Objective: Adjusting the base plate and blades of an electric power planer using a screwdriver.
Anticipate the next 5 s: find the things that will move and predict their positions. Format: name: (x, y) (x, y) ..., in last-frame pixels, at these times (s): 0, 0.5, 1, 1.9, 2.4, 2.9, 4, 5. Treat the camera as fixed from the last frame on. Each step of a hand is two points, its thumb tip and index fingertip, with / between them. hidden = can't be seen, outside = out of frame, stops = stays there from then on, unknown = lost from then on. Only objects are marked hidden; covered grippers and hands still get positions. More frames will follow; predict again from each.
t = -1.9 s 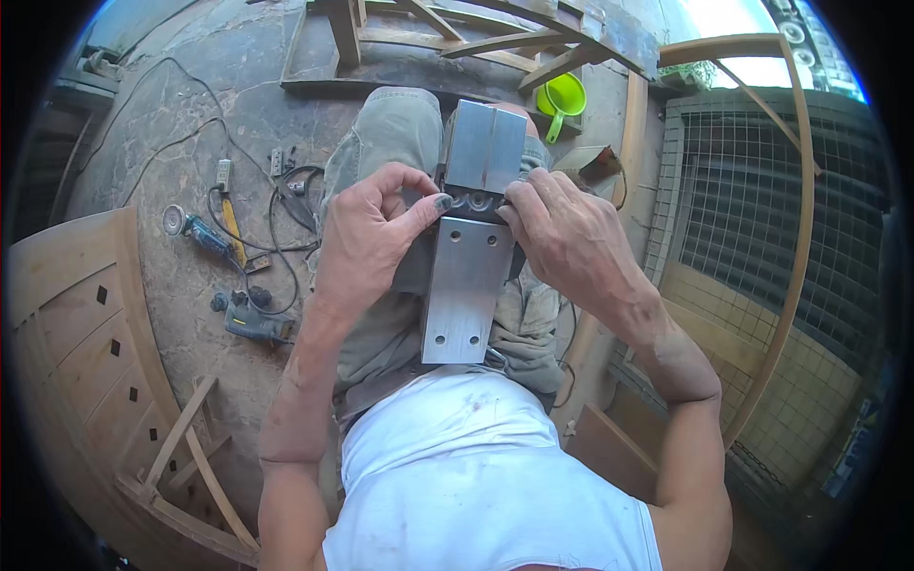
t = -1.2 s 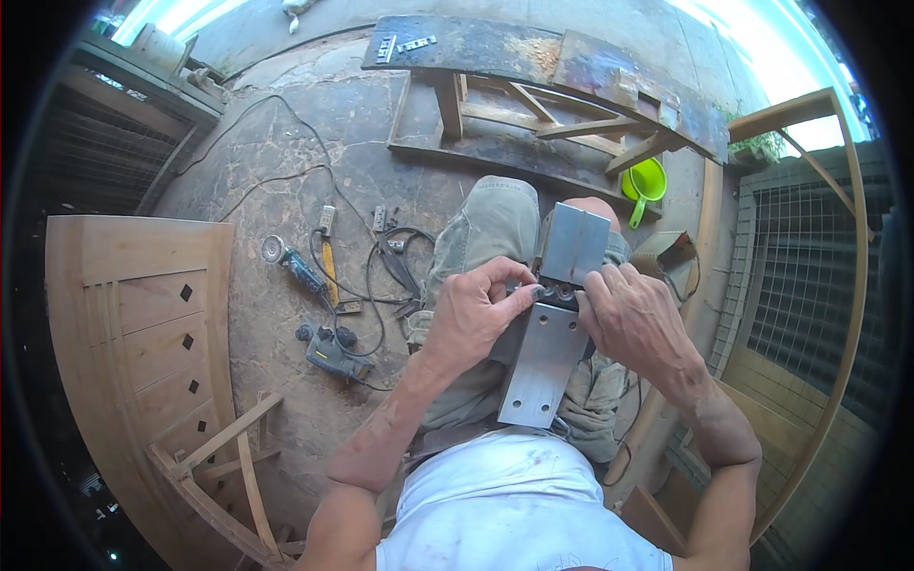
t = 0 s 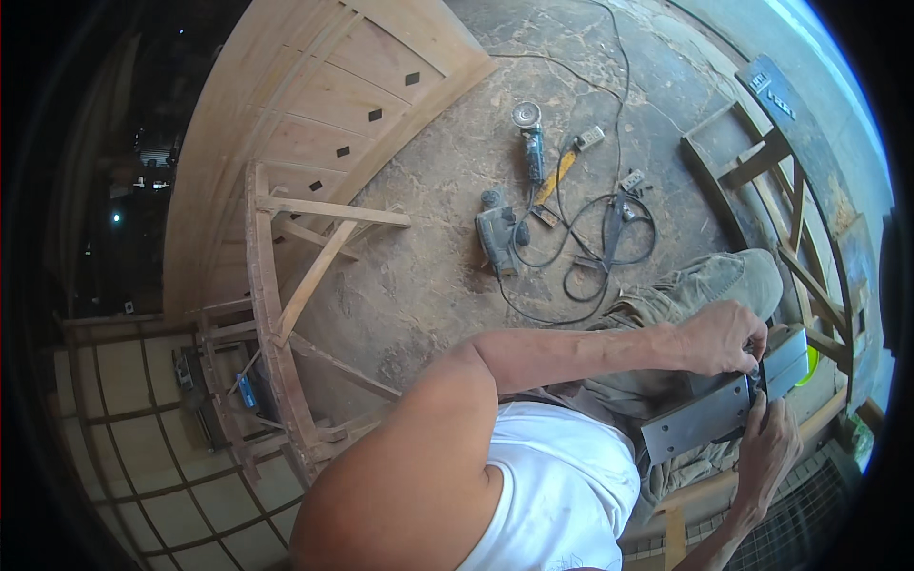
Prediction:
left hand: (748, 365)/(749, 355) (745, 363)/(746, 353) (744, 363)/(743, 348) (745, 363)/(742, 349) (743, 363)/(741, 351) (743, 362)/(741, 350) (743, 360)/(741, 348) (752, 302)/(768, 310)
right hand: (763, 409)/(768, 416) (773, 400)/(776, 401) (761, 399)/(764, 406) (763, 397)/(766, 404) (765, 397)/(769, 398) (760, 398)/(764, 401) (760, 394)/(763, 401) (735, 348)/(746, 329)

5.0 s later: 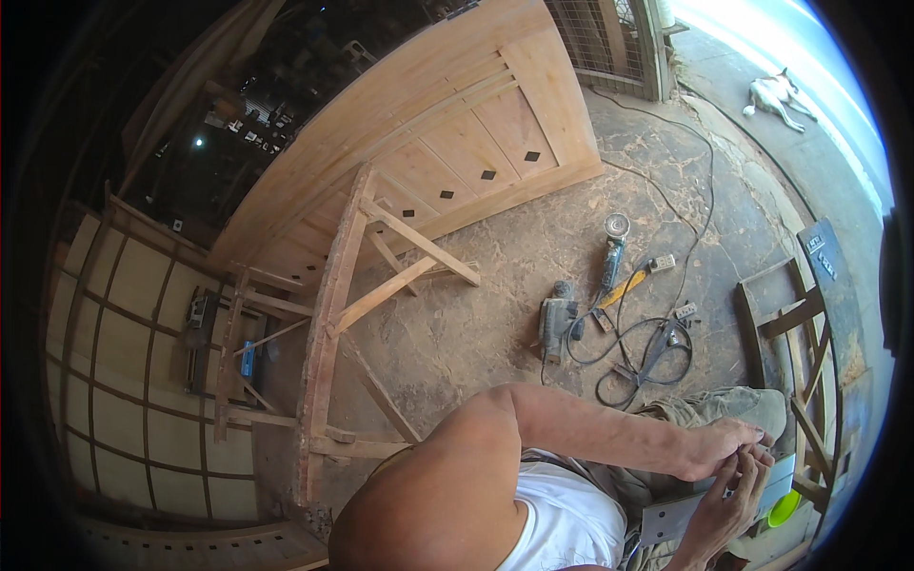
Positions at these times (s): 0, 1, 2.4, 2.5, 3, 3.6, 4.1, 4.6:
black blade clamp plate: hidden (746, 464) (739, 480) (739, 479) (740, 483) (739, 477) (741, 501) (736, 508)
left hand: (758, 431)/(768, 442) (746, 458)/(732, 468) (731, 473)/(738, 467) (732, 474)/(739, 468) (736, 475)/(744, 471) (735, 480)/(744, 467) (739, 492)/(744, 481) (735, 492)/(740, 486)
right hand: (735, 463)/(747, 450) (737, 482)/(744, 472) (734, 505)/(747, 488) (734, 504)/(747, 489) (740, 487)/(742, 500) (744, 482)/(746, 502) (752, 537)/(742, 543) (736, 527)/(738, 529)

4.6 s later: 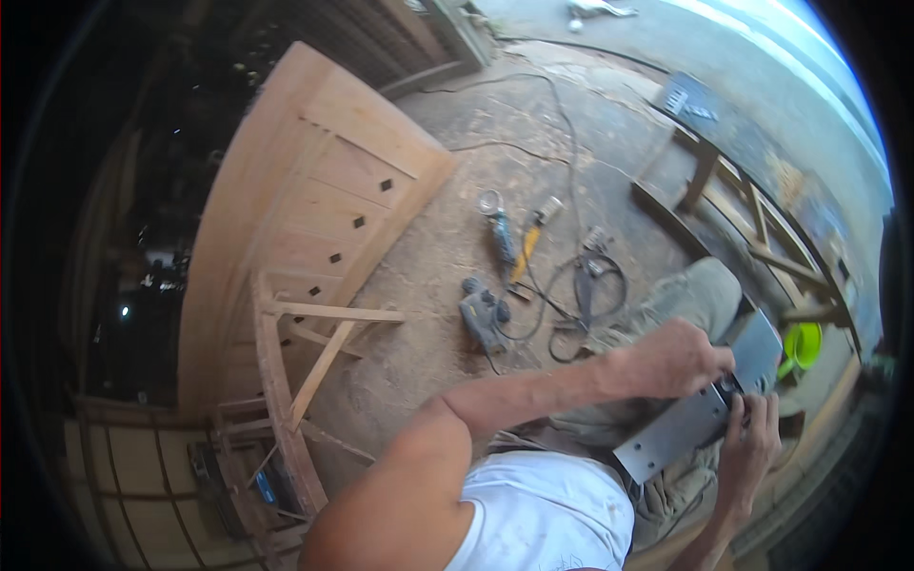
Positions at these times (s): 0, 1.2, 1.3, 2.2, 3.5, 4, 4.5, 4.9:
black blade clamp plate: (728, 387) (723, 369) stops
left hand: (715, 375)/(716, 365) (708, 371)/(713, 358) (706, 359)/(710, 348) (709, 367)/(708, 350) (706, 360)/(710, 348) (707, 377)/(709, 359) (708, 364)/(711, 348) (705, 370)/(707, 357)
right hand: (744, 402)/(747, 402) (741, 392)/(743, 379) stops

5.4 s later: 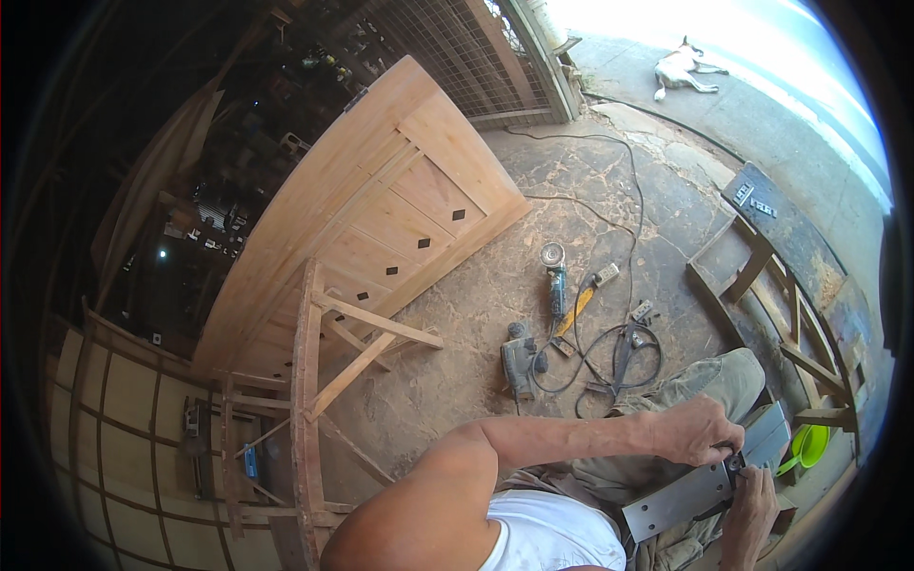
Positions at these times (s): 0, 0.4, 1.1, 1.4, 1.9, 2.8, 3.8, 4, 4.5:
left hand: (725, 452)/(728, 441) (722, 460)/(726, 448) (725, 454)/(726, 444) (724, 455)/(726, 445) (727, 448)/(727, 438) (726, 455)/(726, 441) (712, 449)/(722, 442) (710, 449)/(722, 442) (705, 443)/(719, 440)

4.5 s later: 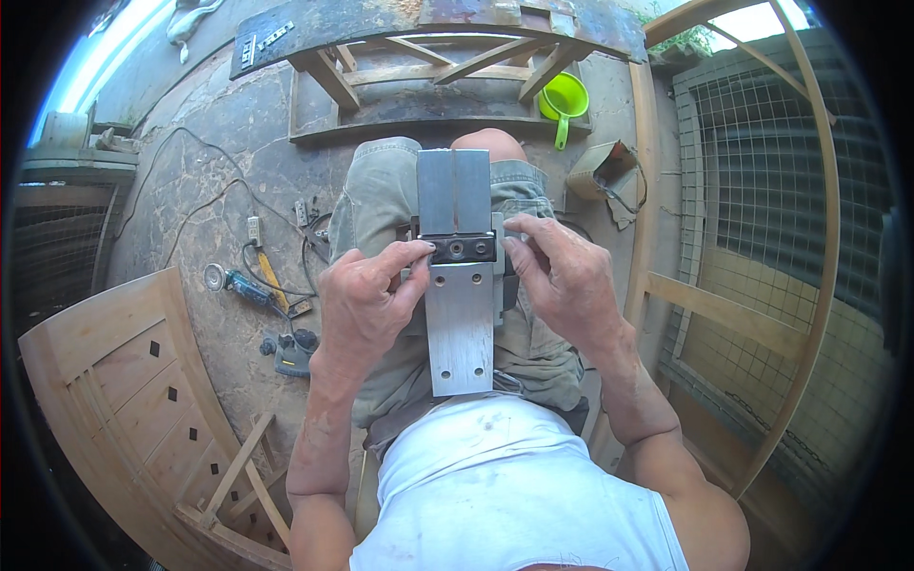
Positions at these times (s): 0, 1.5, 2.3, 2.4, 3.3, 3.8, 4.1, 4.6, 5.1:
left hand: (418, 265)/(425, 247) (405, 270)/(397, 245) (436, 251)/(421, 232) (438, 252)/(422, 232) (468, 265)/(453, 243) (452, 256)/(458, 234) (446, 259)/(453, 243) (436, 257)/(447, 242) (441, 255)/(447, 232)
right hand: (511, 248)/(514, 231) (485, 263)/(480, 242) (491, 246)/(490, 236) (486, 243)/(495, 235) (523, 218)/(540, 242) (542, 230)/(538, 228) (528, 229)/(527, 224) stops

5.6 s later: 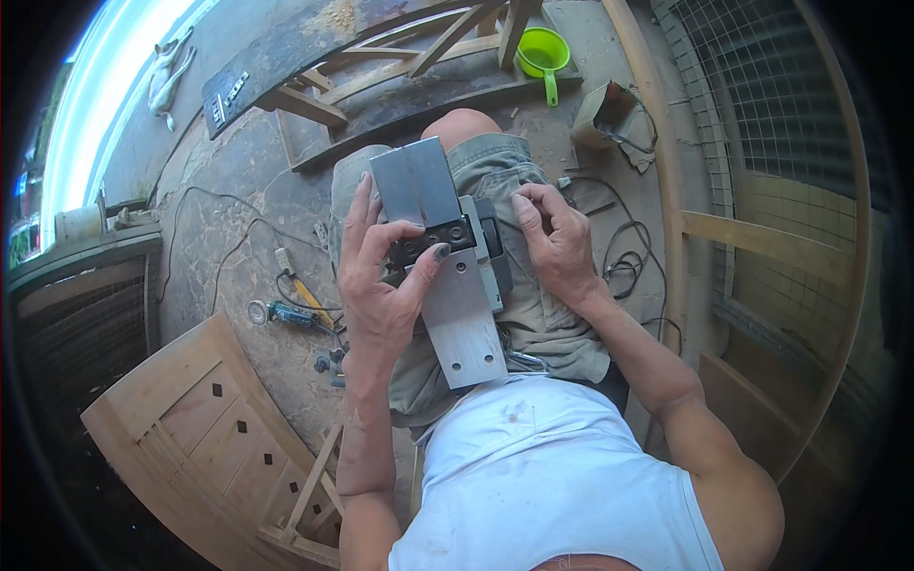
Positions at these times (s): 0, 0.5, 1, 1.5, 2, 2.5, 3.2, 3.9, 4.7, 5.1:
electric planer with silver base plate: (446, 264) (454, 262) (443, 244) (456, 247) (446, 262) (449, 265) (464, 257) (445, 259) stops
black blade clamp plate: (436, 240) (452, 238) (439, 229) (453, 225) (438, 236) (437, 232) (462, 227) (442, 237) stops
left hand: (434, 255)/(427, 222) (448, 255)/(444, 228) (435, 246)/(421, 225) (447, 234)/(441, 216) (432, 250)/(425, 226) (444, 236)/(424, 223) (457, 233)/(437, 221) (430, 249)/(431, 237) stops
right hand: (520, 202)/(521, 198) (531, 199)/(530, 197) (512, 196)/(516, 190) (524, 183)/(524, 183) (517, 190)/(516, 185) (524, 179)/(523, 172) (556, 170)/(548, 164) (524, 189)/(527, 186) (516, 196)/(514, 192) (515, 195)/(515, 191)

